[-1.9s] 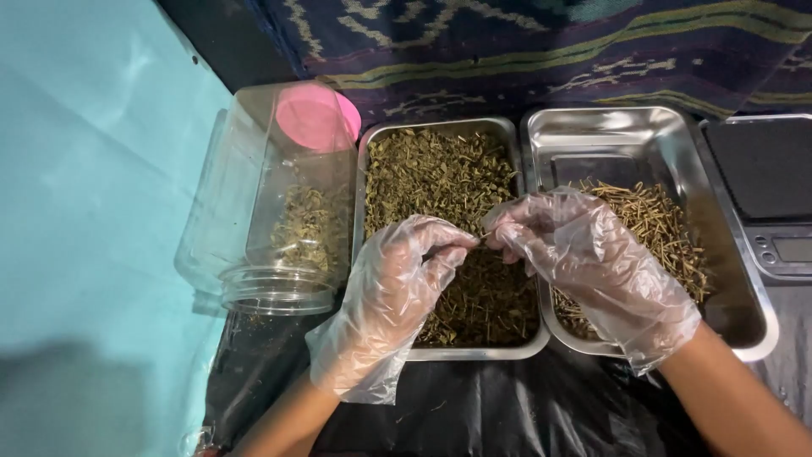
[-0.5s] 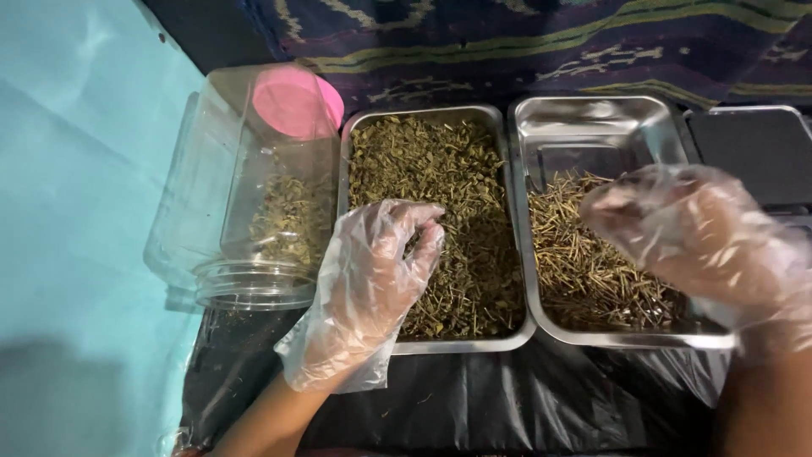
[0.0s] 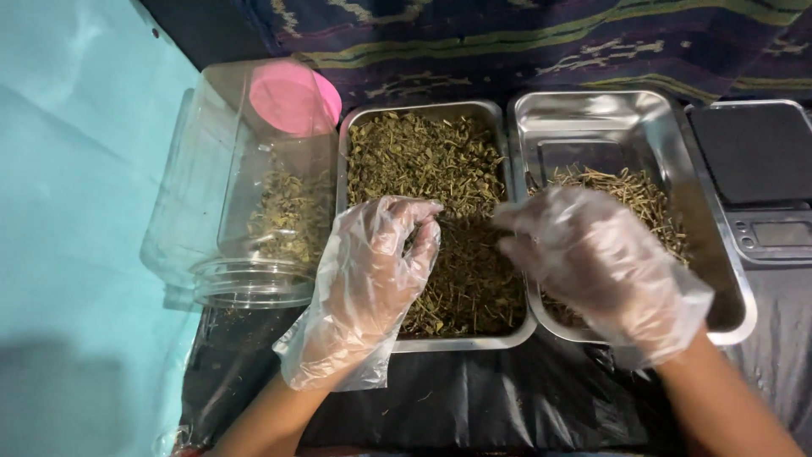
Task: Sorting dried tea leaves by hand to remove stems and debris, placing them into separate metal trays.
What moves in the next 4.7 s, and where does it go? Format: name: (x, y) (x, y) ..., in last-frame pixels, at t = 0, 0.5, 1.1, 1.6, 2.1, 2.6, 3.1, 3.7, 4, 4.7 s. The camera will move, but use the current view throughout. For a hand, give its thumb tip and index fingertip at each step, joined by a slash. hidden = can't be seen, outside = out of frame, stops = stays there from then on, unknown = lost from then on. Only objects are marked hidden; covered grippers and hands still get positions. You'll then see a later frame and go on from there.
small dried tea leaf sprig: hidden hidden (479, 245) (478, 250) (480, 260) (460, 237) (480, 244) (479, 247) (472, 244) (476, 250)
left hand: (428, 219)/(434, 211) (433, 224)/(438, 215) (471, 250)/(464, 241) (469, 253)/(465, 245) (477, 266)/(479, 248) (455, 241)/(451, 232) (462, 257)/(470, 245) (464, 261)/(471, 249) (463, 256)/(470, 243) (468, 255)/(473, 250)
right hand: (525, 230)/(525, 213) (478, 252)/(466, 246) (504, 246)/(496, 232) (499, 256)/(483, 242) (563, 231)/(500, 248) (537, 272)/(527, 234) (509, 246)/(504, 239) (502, 252)/(499, 240) (483, 257)/(482, 233) (493, 270)/(487, 246)

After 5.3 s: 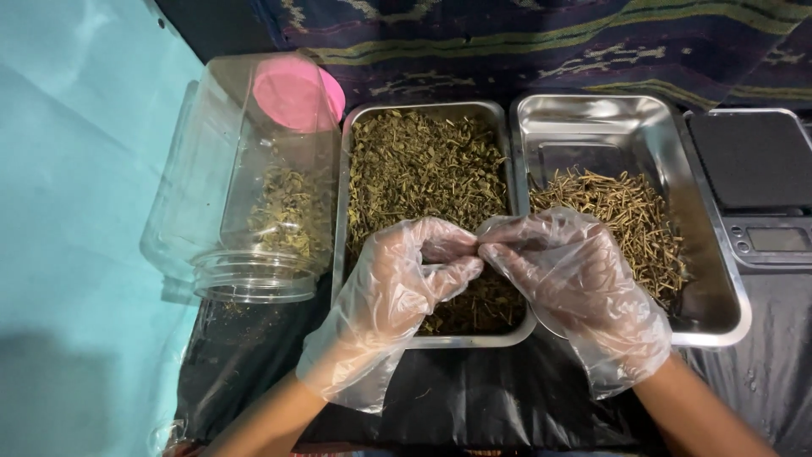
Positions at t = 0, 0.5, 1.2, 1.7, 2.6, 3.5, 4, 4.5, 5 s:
small dried tea leaf sprig: (478, 249) (464, 240) (465, 243) (475, 253) (475, 250) hidden hidden hidden hidden
left hand: (477, 266)/(477, 244) (458, 254)/(460, 236) (458, 261)/(465, 236) (459, 265)/(471, 249) (464, 267)/(470, 251) (452, 302)/(452, 286) (259, 316)/(271, 307) (278, 283)/(277, 250) (294, 320)/(301, 289)
right hand: (498, 264)/(484, 246) (485, 266)/(474, 254) (482, 281)/(476, 274) (494, 273)/(482, 253) (502, 240)/(502, 235) (511, 236)/(505, 226) (514, 245)/(508, 232) (509, 253)/(500, 239) (484, 263)/(480, 255)

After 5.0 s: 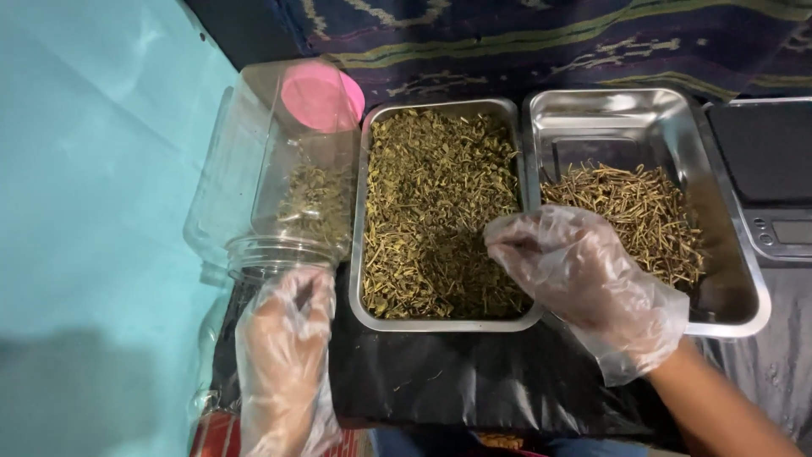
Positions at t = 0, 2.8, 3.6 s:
left hand: (314, 307)/(322, 279) (321, 306)/(306, 288) (297, 321)/(305, 307)
right hand: (494, 255)/(491, 248) (505, 207)/(495, 211) (529, 253)/(450, 239)

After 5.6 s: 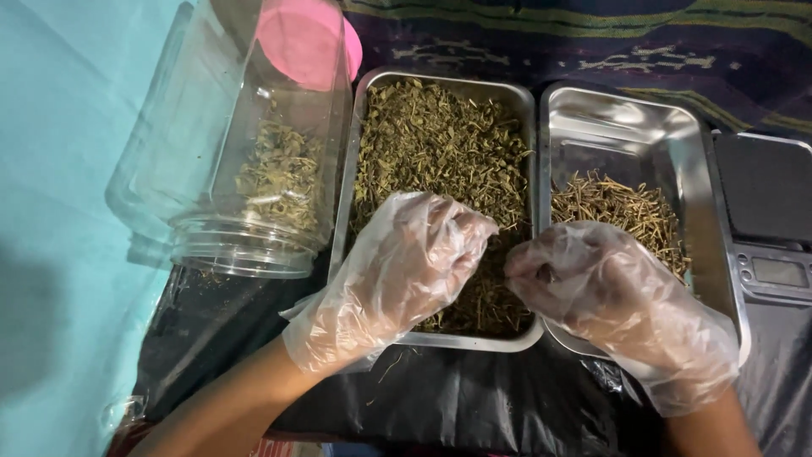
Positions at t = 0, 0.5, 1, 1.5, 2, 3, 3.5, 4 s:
left hand: (484, 237)/(482, 221) (508, 284)/(519, 248) (513, 263)/(510, 256) (519, 283)/(519, 249) (518, 274)/(515, 265) (274, 264)/(275, 277) (265, 238)/(257, 242) (466, 268)/(463, 244)
right hand: (604, 268)/(553, 253) (534, 271)/(522, 268) (527, 277)/(517, 257) (555, 254)/(532, 250) (565, 255)/(533, 254) (523, 248)/(520, 241) (531, 247)/(523, 228) (506, 240)/(495, 233)

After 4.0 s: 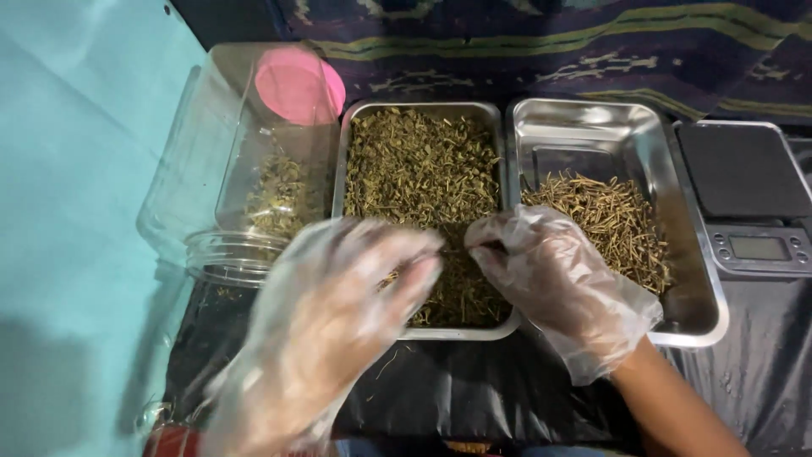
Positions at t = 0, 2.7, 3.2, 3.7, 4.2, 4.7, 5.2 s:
left hand: (427, 270)/(426, 249) (462, 248)/(464, 247) (468, 259)/(468, 245) (461, 259)/(477, 246) (298, 340)/(320, 315) (245, 286)/(244, 283) (289, 297)/(290, 307)
right hand: (481, 246)/(472, 241) (481, 256)/(481, 247) (533, 219)/(504, 220) (482, 258)/(475, 248) (525, 217)/(510, 214) (586, 192)/(554, 213) (525, 205)/(472, 205)

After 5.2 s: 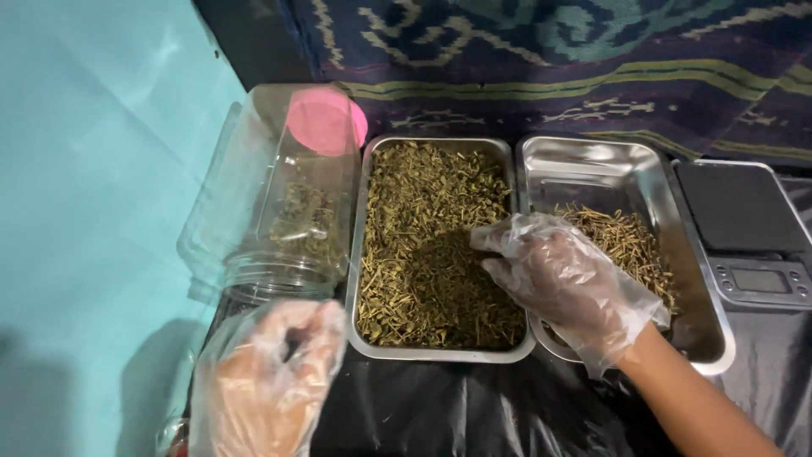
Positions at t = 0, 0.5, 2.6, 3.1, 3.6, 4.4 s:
left hand: (321, 310)/(320, 320) (437, 178)/(443, 169) (435, 214)/(434, 205) (437, 224)/(439, 205) (448, 235)/(452, 233) (471, 239)/(479, 238)
right hand: (535, 232)/(486, 231) (447, 211)/(426, 190) (495, 231)/(456, 212) (552, 226)/(492, 232) (533, 269)/(501, 238) (542, 258)/(522, 232)

